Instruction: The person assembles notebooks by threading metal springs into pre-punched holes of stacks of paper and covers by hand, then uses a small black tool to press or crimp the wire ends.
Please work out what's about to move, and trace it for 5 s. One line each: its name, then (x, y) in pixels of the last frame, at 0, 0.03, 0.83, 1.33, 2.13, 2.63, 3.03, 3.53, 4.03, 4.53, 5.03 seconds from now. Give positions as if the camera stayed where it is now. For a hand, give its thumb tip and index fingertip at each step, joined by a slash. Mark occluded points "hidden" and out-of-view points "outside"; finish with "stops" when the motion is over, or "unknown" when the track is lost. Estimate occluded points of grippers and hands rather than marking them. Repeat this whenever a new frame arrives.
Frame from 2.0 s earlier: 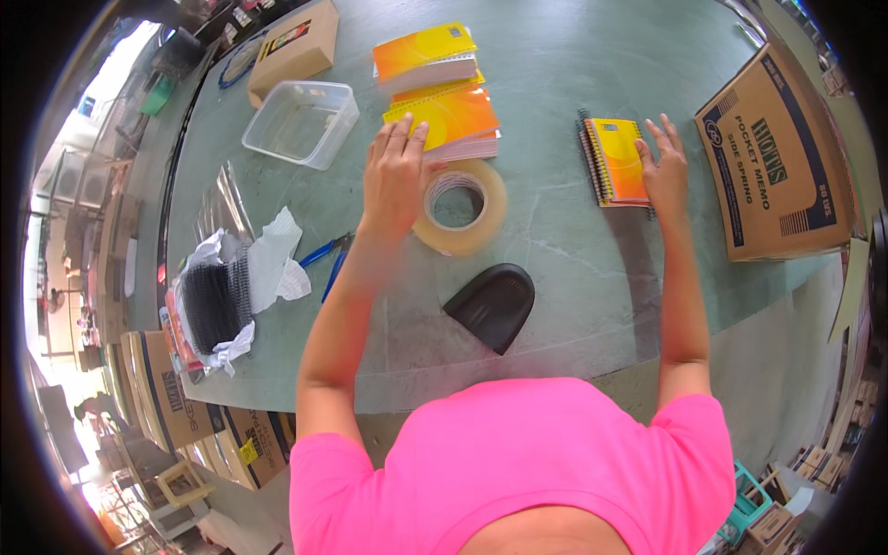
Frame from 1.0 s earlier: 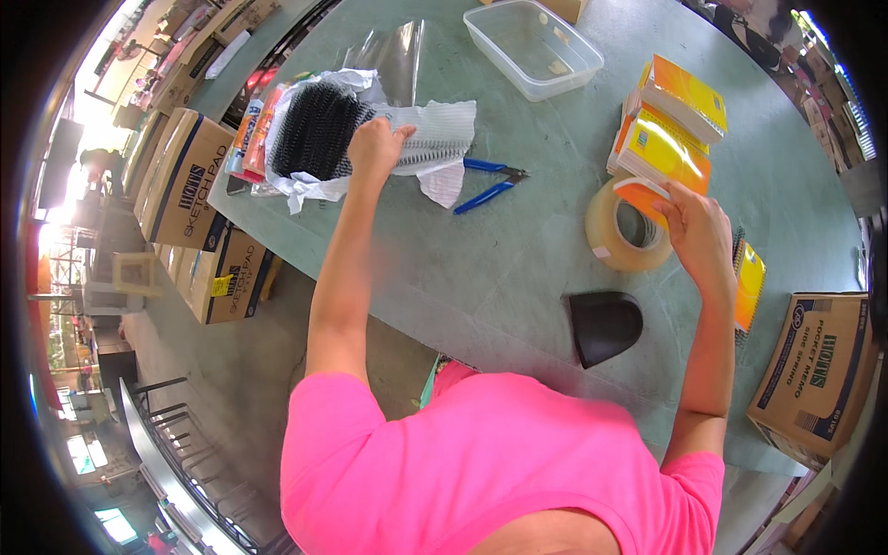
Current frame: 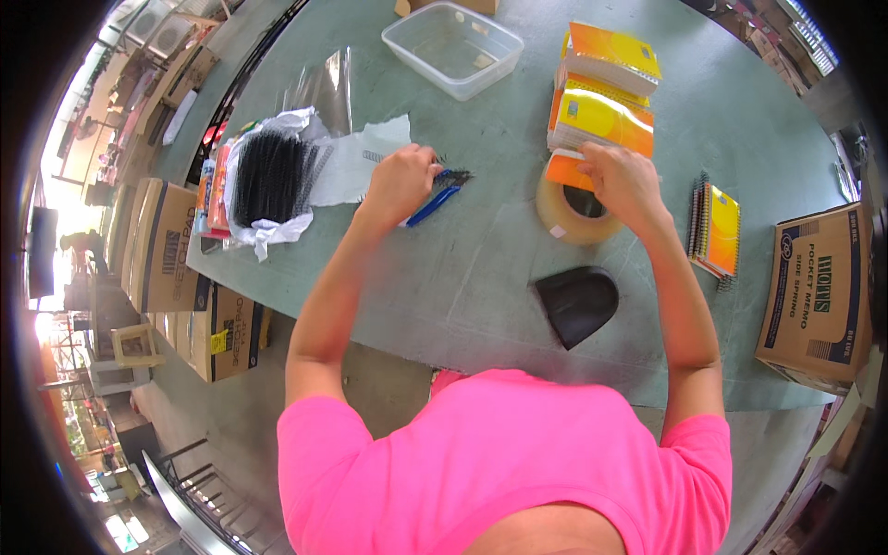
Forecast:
black rounded pad tool: (576, 304) (576, 304) (576, 304) (576, 304) (576, 304) (576, 304) (576, 304) (552, 179) (557, 167) (580, 199) (590, 200)
yellow-orange pocket notebook: (580, 171) (582, 169) (578, 170) (592, 173) (602, 172) (604, 171) (600, 176) (603, 174) (598, 180) (607, 180) (625, 176)
black spiral binding wire: (413, 164) (414, 152) (626, 493) (510, 224) (539, 157) (550, 150) (531, 153) (520, 152) (508, 152) (494, 152) (582, 142)
black spiral binding wire: (419, 169) (415, 158) (442, 135) stops
black spiral binding wire: (416, 161) (415, 148) (455, 107) stops
left hand: (433, 163)/(430, 156) (437, 157)/(434, 151) outside/(567, 534) (546, 160)/(561, 167) (537, 165)/(526, 152) (536, 153)/(536, 141) (560, 174)/(553, 153) (553, 212)/(569, 180) (545, 165)/(564, 143) (560, 172)/(576, 150) (578, 159)/(594, 135)
right hand: (591, 172)/(587, 166) (592, 171)/(587, 165) (582, 166)/(587, 159) (584, 170)/(577, 156) (574, 169)/(568, 157) (563, 164)/(571, 145) (566, 174)/(566, 156) (614, 172)/(609, 163) (617, 179)/(611, 168) (617, 183)/(614, 176) (627, 179)/(630, 167)

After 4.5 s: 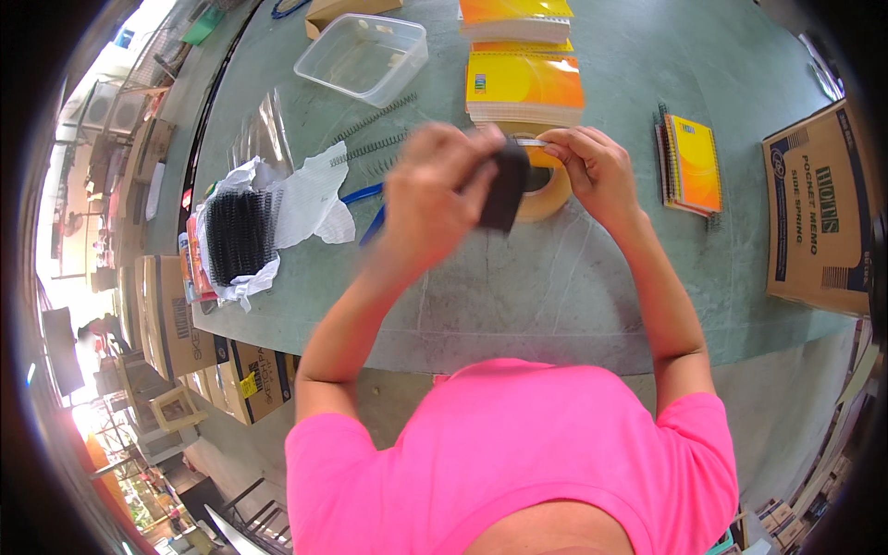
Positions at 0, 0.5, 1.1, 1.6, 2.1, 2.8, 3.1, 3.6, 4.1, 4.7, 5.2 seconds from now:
black rounded pad tool: (497, 183) (507, 181) (511, 113) (557, 275) (543, 268) stops
yellow-orange pocket notebook: (529, 151) (552, 140) (564, 150) (535, 153) (557, 156) (554, 158) (557, 157) (547, 162) (671, 167) (695, 161) (694, 160)
black spiral binding wire: (395, 162) (498, 118) (564, 135) (518, 145) (535, 143) (525, 147) (538, 146) (528, 146) (683, 167) (721, 180) (668, 156)
left hand: (475, 158)/(480, 131) (489, 139)/(495, 108) (516, 116)/(523, 86) (562, 242)/(566, 220) (565, 158)/(564, 131) (584, 160)/(595, 147) (589, 160)/(591, 145) (575, 160)/(579, 145) (591, 164)/(607, 133) (520, 125)/(523, 89) (500, 110)/(495, 94)
right hand: (550, 148)/(545, 141) (560, 141)/(560, 126) (561, 157)/(554, 137) (553, 167)/(541, 143) (563, 166)/(560, 156) (570, 166)/(567, 153) (593, 163)/(586, 154) (595, 173)/(585, 159) (661, 177)/(671, 140) (658, 177)/(676, 152) (662, 173)/(679, 151)

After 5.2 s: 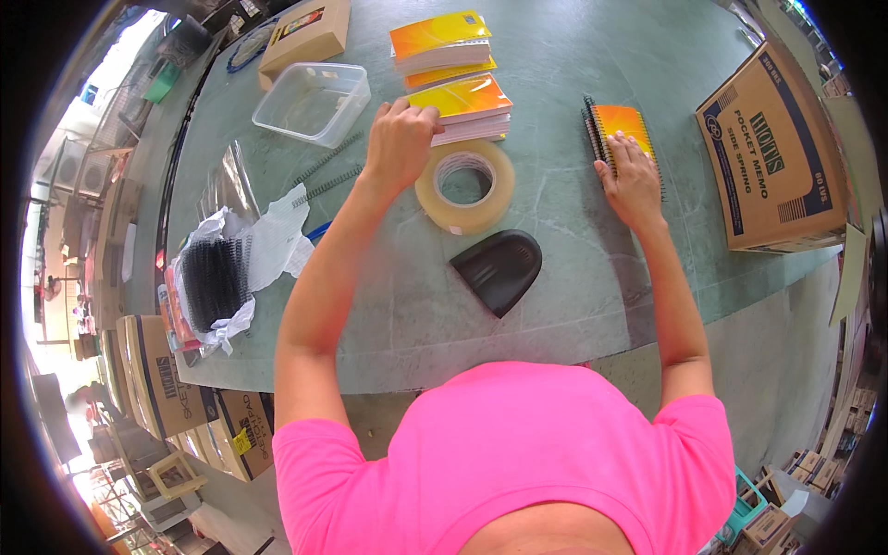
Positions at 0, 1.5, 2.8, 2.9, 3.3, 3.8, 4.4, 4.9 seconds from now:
yellow-orange pocket notebook: (461, 99) (438, 103) (458, 31) (471, 55) (468, 156) (459, 166) (429, 160) (442, 154)
black spiral binding wire: (329, 185) (329, 185) (329, 185) (329, 185) (329, 185) (329, 185) (343, 168) (395, 168)
left hand: (437, 133)/(431, 120) (436, 140)/(428, 122) (403, 118)/(390, 103) (414, 131)/(408, 116) (456, 181)/(447, 156) (462, 186)/(461, 173) (358, 170)/(353, 162) (392, 166)/(395, 172)
right hand: (598, 162)/(612, 138) (475, 125)/(456, 112) (479, 58)/(470, 49) (491, 76)/(481, 61) (485, 169)/(491, 138) (469, 151)/(472, 123) (446, 151)/(439, 143) (449, 157)/(442, 148)

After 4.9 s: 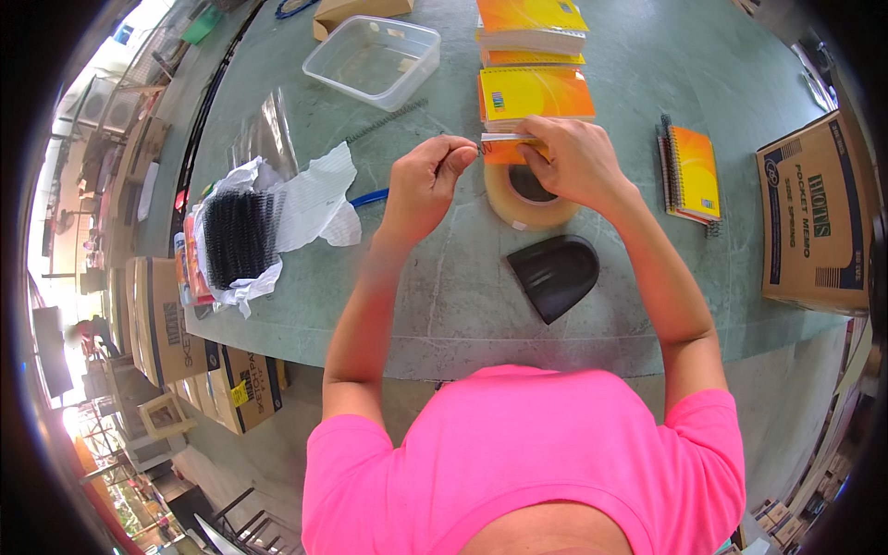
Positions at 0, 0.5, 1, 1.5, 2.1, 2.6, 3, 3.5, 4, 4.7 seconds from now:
black rounded pad tool: (554, 275) (554, 275) (554, 275) (554, 275) (474, 169) (480, 159) (500, 149) (526, 151) (548, 137) (554, 285)
yellow-orange pocket notebook: (534, 148) (534, 148) (536, 151) (538, 143) (539, 146) (546, 155) (549, 155) (558, 157) (570, 157) (550, 164)
black spiral binding wire: (475, 150) (471, 146) (458, 152) (443, 152) (387, 173) hidden hidden hidden hidden (554, 157)
left hand: (469, 147)/(467, 152) (473, 137)/(469, 139) (481, 156)/(472, 135) (501, 158)/(481, 142) (487, 190)/(499, 158) (482, 147)/(488, 118) (478, 125)/(476, 97) (510, 123)/(516, 95) (543, 118)/(547, 92) (556, 163)/(558, 147)
right hand: (527, 148)/(521, 136) (524, 146)/(501, 132) (520, 151)/(502, 131) (529, 150)/(513, 129) (556, 141)/(549, 128) (561, 149)/(554, 141) (559, 155)/(552, 145) (559, 158)/(552, 137) (561, 168)/(550, 148) (578, 171)/(580, 158)

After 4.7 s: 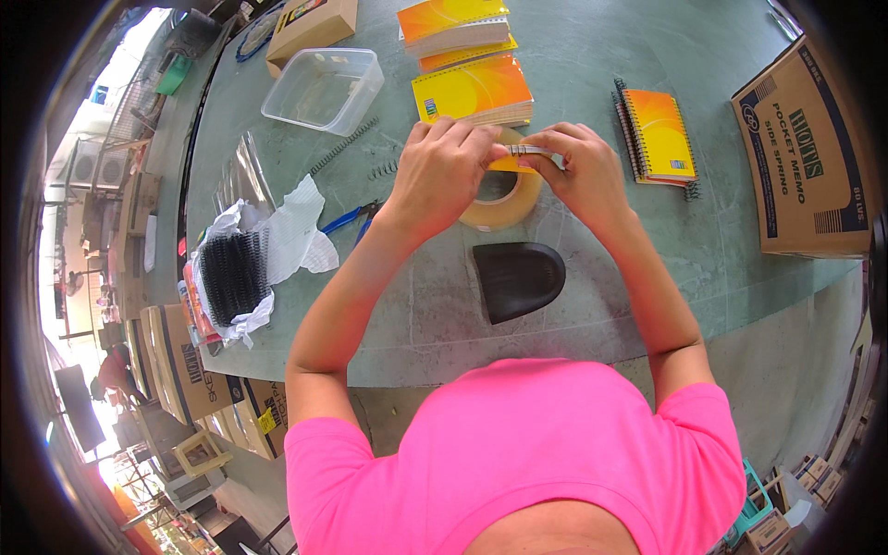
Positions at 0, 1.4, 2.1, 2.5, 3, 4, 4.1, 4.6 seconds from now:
yellow-orange pocket notebook: (493, 158) (486, 150) (489, 150) (485, 146) (477, 147) (656, 114) (671, 113) (664, 140)
black spiral binding wire: (458, 160) (465, 149) (471, 151) (464, 140) (466, 139) (646, 86) (710, 135) (641, 133)
left hand: (496, 157)/(494, 140) (492, 152)/(480, 126) (511, 148)/(491, 126) (518, 145)/(504, 125) (533, 150)/(537, 136) (611, 144)/(609, 126) (669, 171)/(670, 145) (636, 146)/(619, 113)
right hand: (524, 159)/(525, 145) (515, 147)/(502, 130) (526, 153)/(514, 144) (521, 149)/(515, 141) (528, 151)/(526, 145) (664, 119)/(679, 101) (684, 107)/(677, 94) (671, 107)/(677, 93)

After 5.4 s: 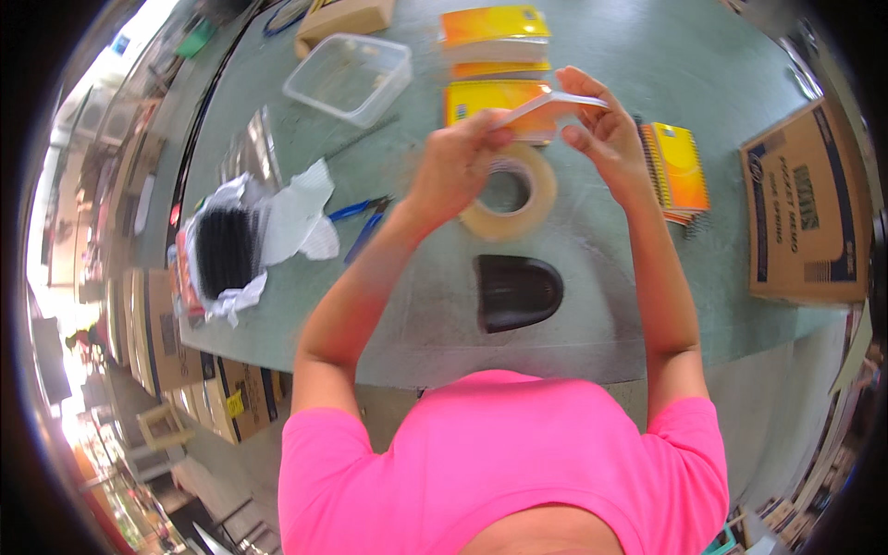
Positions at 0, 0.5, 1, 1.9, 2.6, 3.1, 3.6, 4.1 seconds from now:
black rounded pad tool: (518, 293) (518, 293) (518, 293) (518, 293) (518, 293) (518, 293) (518, 293) (440, 218)
yellow-orange pocket notebook: (545, 114) (504, 162) (501, 157) (507, 158) (506, 161) (486, 179) (470, 177) (493, 162)
black spiral binding wire: (359, 139) (365, 146) (428, 153) (428, 165) (433, 170) (426, 167) (392, 174) (394, 168)
left hand: (501, 150)/(504, 130) (389, 131)/(383, 127) (429, 181)/(425, 154) (429, 163)/(428, 164) (436, 167)/(435, 167) (412, 173)/(408, 164) (486, 257)/(486, 235) (431, 192)/(427, 163)
right hand: (555, 122)/(554, 85) (484, 167)/(487, 163) (478, 154)/(470, 147) (448, 176)/(457, 165) (457, 164)/(455, 155) (442, 174)/(447, 159) (429, 176)/(427, 158) (521, 152)/(515, 149)

